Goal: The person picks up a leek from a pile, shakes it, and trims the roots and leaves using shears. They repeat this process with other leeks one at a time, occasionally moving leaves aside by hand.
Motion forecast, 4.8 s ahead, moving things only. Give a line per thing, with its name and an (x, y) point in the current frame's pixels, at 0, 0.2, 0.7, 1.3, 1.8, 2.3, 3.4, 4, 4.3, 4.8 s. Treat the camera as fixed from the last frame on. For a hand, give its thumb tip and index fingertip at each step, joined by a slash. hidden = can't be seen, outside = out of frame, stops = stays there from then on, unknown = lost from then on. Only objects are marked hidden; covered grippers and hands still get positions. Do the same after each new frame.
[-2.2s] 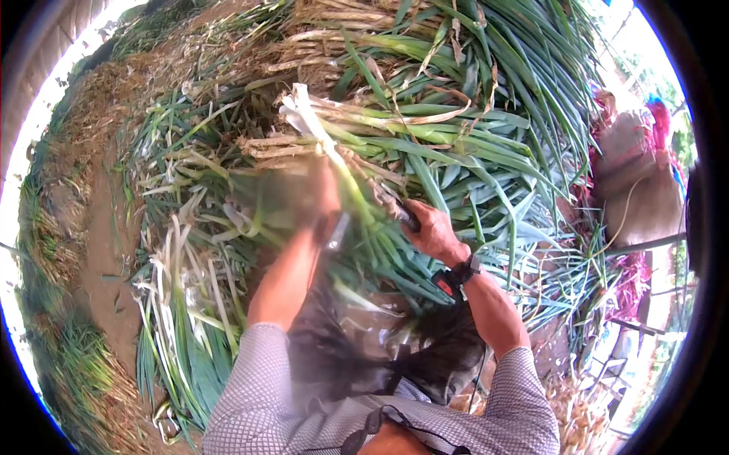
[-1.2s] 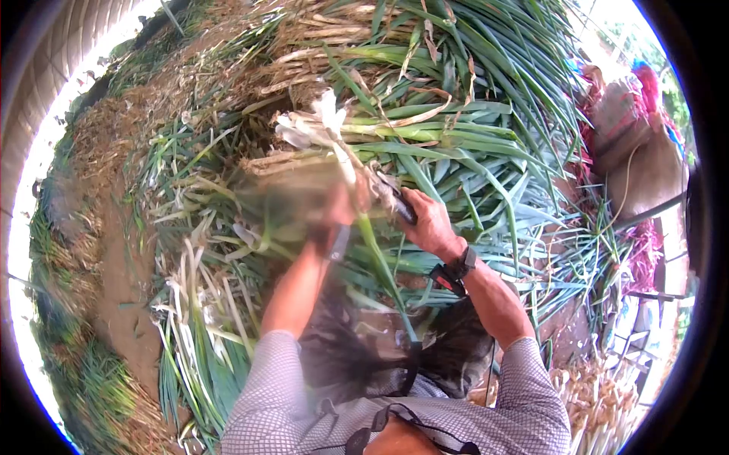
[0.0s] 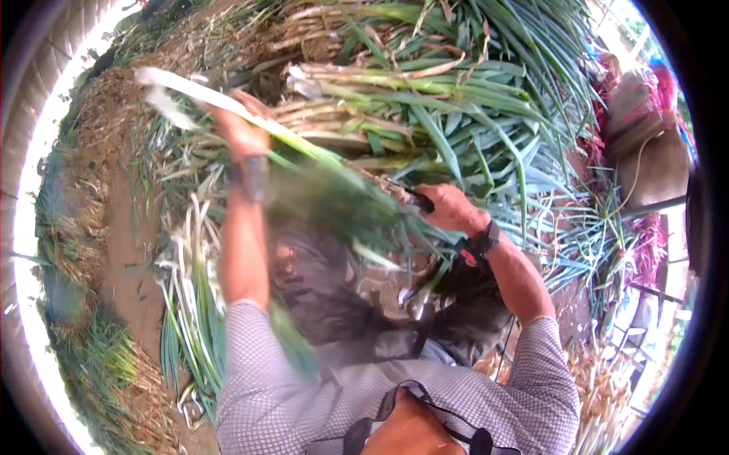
black-handled metal trimming tool: (399, 192) (403, 207) (434, 191) (464, 205) (457, 191) (422, 187) (411, 162) (417, 168) (418, 165) (434, 172)
leek with white stem and green leaves: (285, 136) (168, 148) hidden hidden hidden hidden hidden hidden hidden hidden
leek with white stem and green leaves: hidden (382, 164) (382, 164) (402, 163) (318, 132) (355, 155) (369, 142) (364, 120) (365, 121) (375, 136)
left hand: (208, 97)/(242, 104) (86, 90)/(123, 81) (212, 204)/(216, 207) (395, 164)/(394, 163) (296, 118)/(297, 122) (355, 129)/(354, 134) (361, 127)/(355, 133) (356, 107)/(376, 117) (360, 116)/(368, 121) (365, 128)/(374, 123)
right hand: (425, 210)/(418, 194) (433, 220)/(421, 205) (456, 210)/(453, 197) (478, 227)/(482, 216) (470, 221)/(468, 203) (444, 211)/(439, 192) (430, 188)/(431, 173) (435, 191)/(434, 176) (438, 192)/(438, 178) (451, 195)/(449, 185)

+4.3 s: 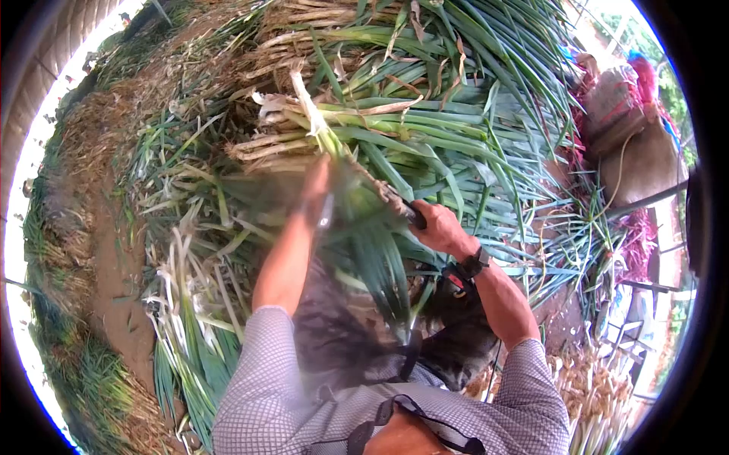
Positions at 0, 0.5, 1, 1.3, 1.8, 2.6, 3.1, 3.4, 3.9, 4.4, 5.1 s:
black-handled metal trimming tool: (392, 199) (408, 204) (401, 204) (397, 197) (411, 205) (415, 199) (402, 187) (397, 171) (394, 192) (386, 184) (366, 189)
leek with white stem and green leaves: (337, 155) (349, 169) (346, 160) (346, 160) (360, 168) (355, 155) (354, 176) (360, 183) (351, 181) (360, 182) (340, 203)
left hand: (331, 151)/(340, 154) (337, 161)/(346, 155) (337, 157)/(334, 159) (347, 159)/(344, 157) (358, 167)/(358, 167) (349, 128)/(352, 124) (328, 136)/(353, 156) (326, 143)/(356, 167) (323, 146)/(343, 146) (344, 158)/(348, 155) (321, 177)/(339, 176)
right hand: (413, 225)/(413, 211) (427, 226)/(425, 215) (422, 227)/(422, 219) (418, 220)/(417, 211) (423, 230)/(426, 218) (436, 220)/(435, 213) (422, 212)/(422, 189) (415, 201)/(416, 176) (417, 216)/(414, 196) (409, 213)/(408, 187) (387, 207)/(386, 184)

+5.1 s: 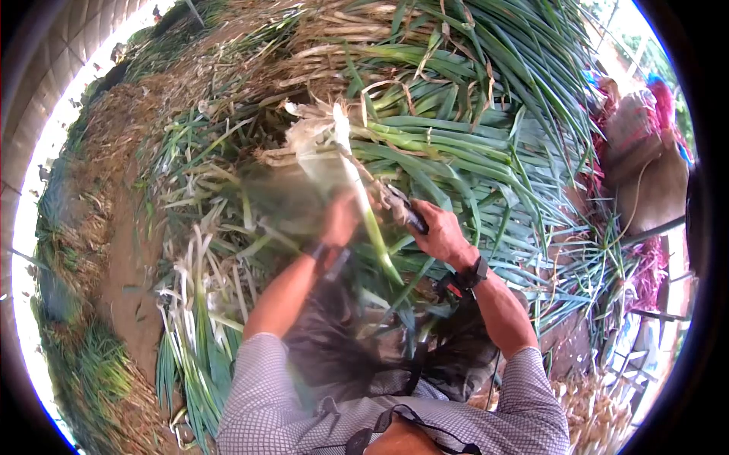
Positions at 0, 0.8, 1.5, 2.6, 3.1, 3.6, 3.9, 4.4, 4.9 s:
black-handled metal trimming tool: (394, 205) (373, 220) (411, 256) (413, 258) (385, 239) (329, 231) (328, 222) (368, 234) (368, 232)
leek with white stem and green leaves: (368, 216) (312, 207) hidden hidden hidden hidden hidden hidden hidden
leek with white stem and green leaves: hidden hidden hidden hidden (342, 212) (304, 218) (299, 220) (304, 210) (287, 207)
left hand: (351, 190)/(369, 191) (272, 169)/(292, 173) (87, 196)/(80, 192) (352, 248)/(353, 248) (329, 205)/(332, 200) (299, 214)/(304, 210) (284, 201)/(287, 201) (273, 175)/(282, 175) (246, 168)/(262, 159)
right hand: (413, 224)/(414, 202) (399, 242)/(393, 222) (430, 265)/(421, 252) (433, 269)/(432, 258) (406, 251)/(402, 233) (351, 245)/(343, 222) (351, 240)/(343, 216) (399, 252)/(390, 230) (397, 252)/(387, 230)

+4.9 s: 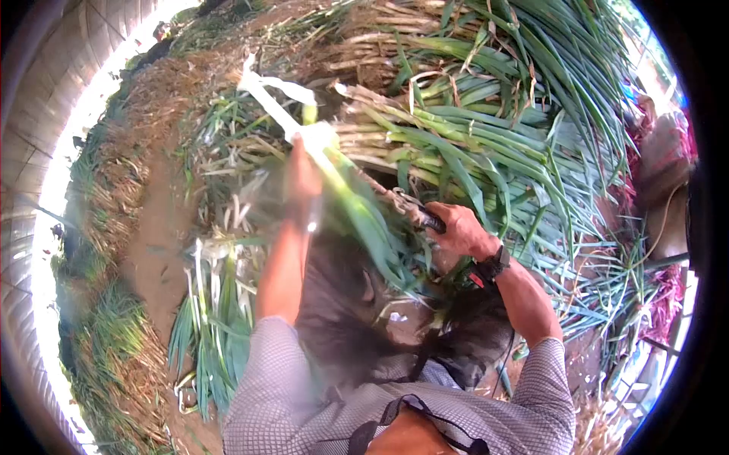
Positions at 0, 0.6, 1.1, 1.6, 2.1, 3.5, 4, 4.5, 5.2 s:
black-handled metal trimming tool: (408, 208) (391, 184) (380, 177) (387, 171) (410, 169) (385, 191) (406, 215) (426, 235) (444, 230)
leek with white stem and green leaves: (333, 176) (350, 176) (346, 185) (353, 189) (368, 198) (339, 198) (138, 182) hidden hidden
left hand: (298, 134)/(313, 129) (324, 142)/(337, 139) (339, 152)/(344, 154) (359, 167)/(357, 171) (378, 188)/(377, 179) (341, 171)/(339, 174) (101, 118)/(111, 120) (271, 187)/(274, 189) (396, 206)/(394, 204)
right hand: (433, 231)/(425, 208) (407, 206)/(406, 184) (400, 193)/(400, 175) (401, 192)/(403, 171) (410, 191)/(415, 178) (405, 212)/(403, 190) (428, 231)/(424, 212) (448, 242)/(450, 235) (454, 244)/(457, 230)

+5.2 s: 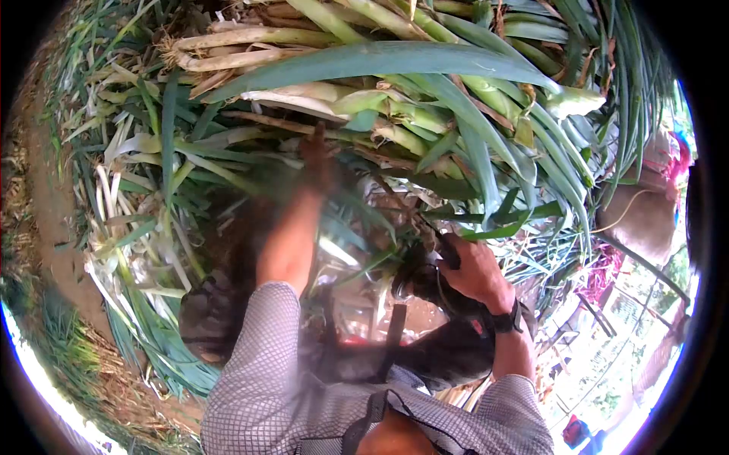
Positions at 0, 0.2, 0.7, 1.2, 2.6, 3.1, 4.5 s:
black-handled metal trimming tool: (426, 232) (422, 231) (388, 282) (395, 311) (409, 279) (414, 266) (409, 259)
slender leek with green leaves: (342, 136) (339, 138) (281, 212) (185, 443) (322, 265) (341, 285) (288, 236)
left hand: (325, 132)/(320, 125) (328, 138)/(313, 127) (265, 195)/(259, 194) (90, 354)/(96, 337) (209, 149)/(271, 115) (241, 154)/(309, 108) (240, 157)/(246, 146)
right hand: (442, 263)/(445, 237) (438, 261)/(442, 233) (410, 300)/(408, 272) (424, 330)/(422, 307) (429, 304)/(436, 281) (435, 296)/(442, 269) (428, 291)/(432, 254)

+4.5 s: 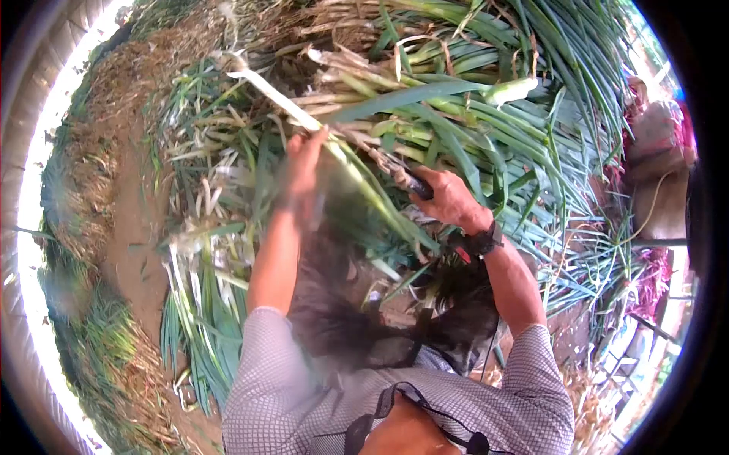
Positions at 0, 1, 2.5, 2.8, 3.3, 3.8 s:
black-handled metal trimming tool: (399, 174) (401, 209) (399, 200) (391, 179) (407, 199) (399, 191)
slender leek with green leaves: (339, 151) (178, 181) hidden hidden hidden hidden
bunch of loose leek leaves: hidden hidden (231, 110) (233, 133) stops
left hand: (324, 130)/(326, 131) (142, 129)/(145, 130) (219, 83)/(227, 84) (284, 164)/(282, 168) (319, 155)/(315, 141) (326, 184)/(322, 180)
right hand: (416, 199)/(413, 173) (428, 230)/(421, 207) (417, 207)/(410, 194) (405, 190)/(398, 174) (413, 205)/(415, 196) (405, 196)/(406, 185)

